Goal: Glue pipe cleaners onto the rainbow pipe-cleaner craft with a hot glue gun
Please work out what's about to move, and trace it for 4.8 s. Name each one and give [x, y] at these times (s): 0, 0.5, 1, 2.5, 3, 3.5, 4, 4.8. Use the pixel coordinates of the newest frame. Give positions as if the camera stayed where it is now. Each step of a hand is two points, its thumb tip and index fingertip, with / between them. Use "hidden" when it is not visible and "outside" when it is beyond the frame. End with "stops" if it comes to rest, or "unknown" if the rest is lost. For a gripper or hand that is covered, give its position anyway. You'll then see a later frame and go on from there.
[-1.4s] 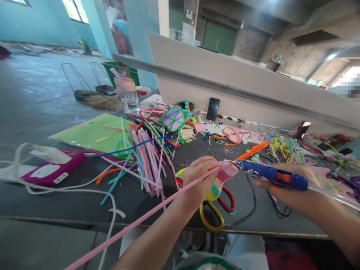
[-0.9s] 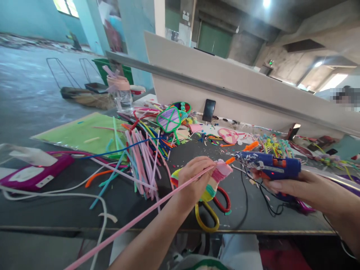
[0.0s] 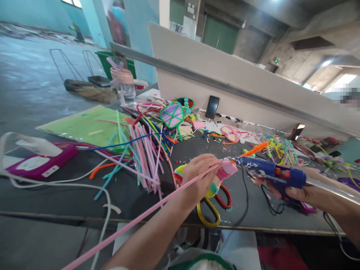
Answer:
blue hot glue gun: [276, 174] [275, 175] [274, 173] [274, 173] [271, 172] [273, 173] [274, 173] [287, 177]
long pink pipe cleaner: [146, 214] [148, 214] [146, 214] [141, 217] [136, 217] [138, 216] [138, 213] [159, 141]
right hand: [285, 189]/[260, 180] [287, 189]/[266, 185] [281, 185]/[267, 184] [280, 187]/[266, 184] [277, 186]/[270, 190] [280, 186]/[273, 191] [283, 186]/[271, 190] [297, 193]/[276, 187]

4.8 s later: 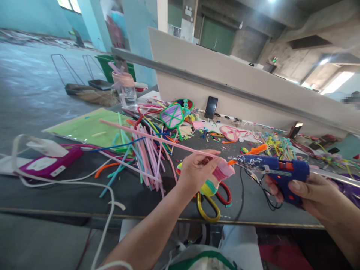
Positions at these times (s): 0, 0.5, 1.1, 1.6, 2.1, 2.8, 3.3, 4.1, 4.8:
blue hot glue gun: [280, 170] [304, 179] [270, 163] [257, 158] [257, 159] [255, 157] [258, 158] [256, 156] [256, 155]
rainbow pipe-cleaner craft: [211, 182] [212, 184] [215, 187] [219, 189] [220, 190] [219, 189] [217, 186] stops
long pink pipe cleaner: [160, 140] [169, 131] [174, 132] [169, 131] [176, 131] [169, 133] [180, 140] [181, 175] [179, 178]
left hand: [221, 160]/[219, 155] [220, 161]/[220, 159] [223, 165]/[224, 162] [228, 169]/[229, 164] [228, 169]/[230, 169] [228, 169]/[231, 168] [210, 170]/[216, 167] [215, 175]/[218, 174] [215, 175]/[220, 172]
right hand: [288, 183]/[271, 180] [307, 195]/[284, 187] [252, 171]/[258, 163] [237, 175]/[245, 157] [235, 172]/[243, 156] [233, 170]/[240, 160] [235, 171]/[240, 162] [235, 171]/[242, 157] [236, 170]/[240, 160]

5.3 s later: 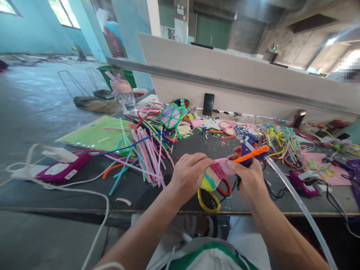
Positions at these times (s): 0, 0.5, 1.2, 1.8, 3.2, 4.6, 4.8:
blue hot glue gun: [247, 146] [247, 146] [248, 145] [247, 146] [247, 147] [266, 156] [272, 154]
rainbow pipe-cleaner craft: [210, 178] [209, 178] [208, 178] [208, 178] [209, 178] [205, 172] [200, 153]
long pink pipe cleaner: hidden hidden hidden hidden [176, 183] [184, 181] [178, 170]
left hand: [206, 165]/[213, 163] [209, 164]/[212, 164] [212, 161]/[212, 165] [214, 162]/[214, 165] [217, 168]/[219, 170] [211, 161]/[211, 158] [206, 139]/[203, 137]
right hand: [228, 161]/[235, 148] [228, 162]/[234, 150] [229, 162]/[235, 150] [229, 162]/[233, 152] [229, 165]/[232, 160] [252, 159]/[250, 158] [263, 153]/[258, 155]

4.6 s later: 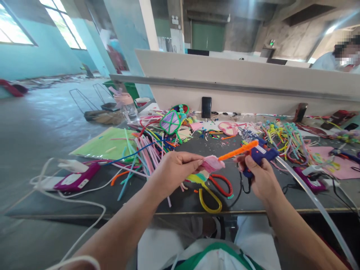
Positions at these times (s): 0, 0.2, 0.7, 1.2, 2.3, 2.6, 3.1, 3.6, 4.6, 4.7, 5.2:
blue hot glue gun: [259, 154] [266, 152] [236, 142] [227, 151] [224, 153] [226, 152] [226, 153] [228, 153] [225, 153] [226, 153] [227, 149]
rainbow pipe-cleaner craft: [201, 173] [194, 156] [194, 129] [195, 138] [206, 140] [205, 141] [205, 141] [204, 141] [202, 140] [201, 140] [199, 138]
long pink pipe cleaner: [181, 182] [175, 173] [177, 177] [179, 166] [189, 170] [188, 171] [188, 171] [187, 171] hidden hidden hidden
left hand: [205, 162]/[206, 159] [198, 142]/[197, 140] [192, 124]/[193, 121] [189, 129]/[189, 127] [205, 132]/[204, 130] [203, 133]/[202, 131] [203, 133]/[202, 131] [201, 133]/[200, 131] [200, 136]/[201, 132] [199, 136]/[200, 133] [197, 135]/[198, 132]
right hand: [246, 157]/[245, 156] [257, 151]/[252, 153] [221, 152]/[219, 146] [212, 158]/[209, 159] [214, 154]/[216, 160] [215, 154]/[218, 160] [215, 154]/[218, 162] [217, 154]/[218, 161] [214, 154]/[218, 163] [214, 154]/[215, 161] [213, 154]/[212, 150]

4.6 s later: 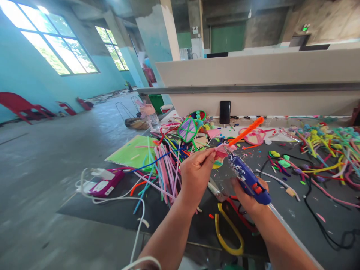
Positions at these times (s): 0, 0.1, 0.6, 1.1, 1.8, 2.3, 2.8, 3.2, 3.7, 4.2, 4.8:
blue hot glue gun: [249, 178] [250, 179] [252, 172] [248, 177] [242, 178] [244, 176] [240, 178] [241, 179] [246, 175] [243, 176] [242, 179]
rainbow pipe-cleaner craft: [218, 159] [217, 159] [214, 157] [211, 155] [211, 156] [211, 156] [211, 156] [212, 156] [212, 157] [214, 160] [217, 165]
right hand: [234, 179]/[239, 191] [233, 179]/[236, 188] [232, 179]/[231, 172] [228, 178]/[229, 179] [224, 181]/[229, 186] [226, 177]/[227, 175] [224, 179]/[227, 183] [225, 179]/[228, 184] [229, 176]/[233, 184] [227, 176]/[230, 183] [226, 179]/[231, 187]

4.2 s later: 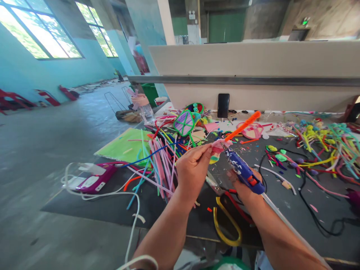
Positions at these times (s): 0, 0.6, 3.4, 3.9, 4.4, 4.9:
blue hot glue gun: [244, 170] [243, 173] outside outside [350, 211] [353, 213]
rainbow pipe-cleaner craft: [214, 154] [217, 159] [198, 175] stops
left hand: [211, 151]/[213, 145] [214, 151]/[215, 145] [222, 240]/[247, 230] [221, 230]/[248, 226] [214, 219]/[244, 222] [217, 222]/[245, 220]
right hand: [228, 170]/[230, 177] [226, 173]/[231, 181] outside outside/[329, 265] [340, 233]/[321, 219] [332, 236]/[333, 242]

